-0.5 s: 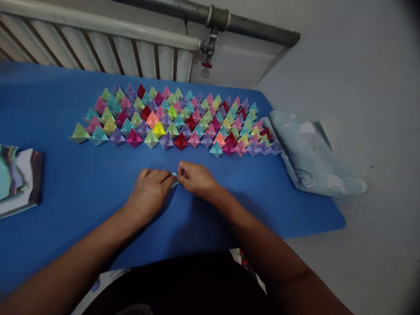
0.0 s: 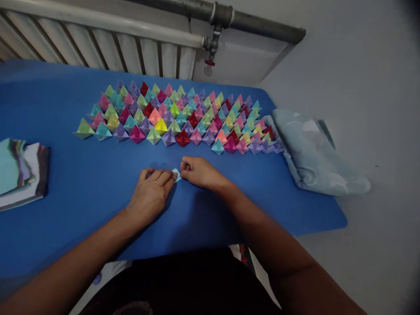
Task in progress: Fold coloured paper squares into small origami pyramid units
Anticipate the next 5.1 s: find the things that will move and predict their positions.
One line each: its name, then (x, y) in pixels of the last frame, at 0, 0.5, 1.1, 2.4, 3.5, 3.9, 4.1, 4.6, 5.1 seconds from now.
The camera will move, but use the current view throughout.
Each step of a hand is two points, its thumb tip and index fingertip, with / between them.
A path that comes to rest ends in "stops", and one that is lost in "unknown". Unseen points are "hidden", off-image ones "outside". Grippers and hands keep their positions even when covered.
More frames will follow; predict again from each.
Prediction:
left hand: (169, 182)/(178, 175) (169, 182)/(178, 176) (165, 184)/(176, 179) (170, 174)/(173, 172) (177, 172)/(171, 170) (174, 168)/(177, 170) (175, 173)/(173, 178) (174, 181)/(177, 182) (173, 178)/(175, 179)
right hand: (182, 173)/(182, 173) (183, 174)/(181, 173) (181, 174)/(178, 172) (187, 166)/(192, 163) (177, 169)/(179, 173) (181, 169)/(181, 172) (180, 176)/(180, 176) (181, 183)/(177, 177) (181, 178)/(180, 179)

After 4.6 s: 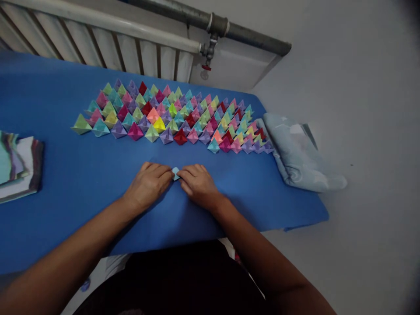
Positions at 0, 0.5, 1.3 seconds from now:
right hand: (179, 179)/(174, 174) (179, 175)/(177, 176) (182, 169)/(183, 175)

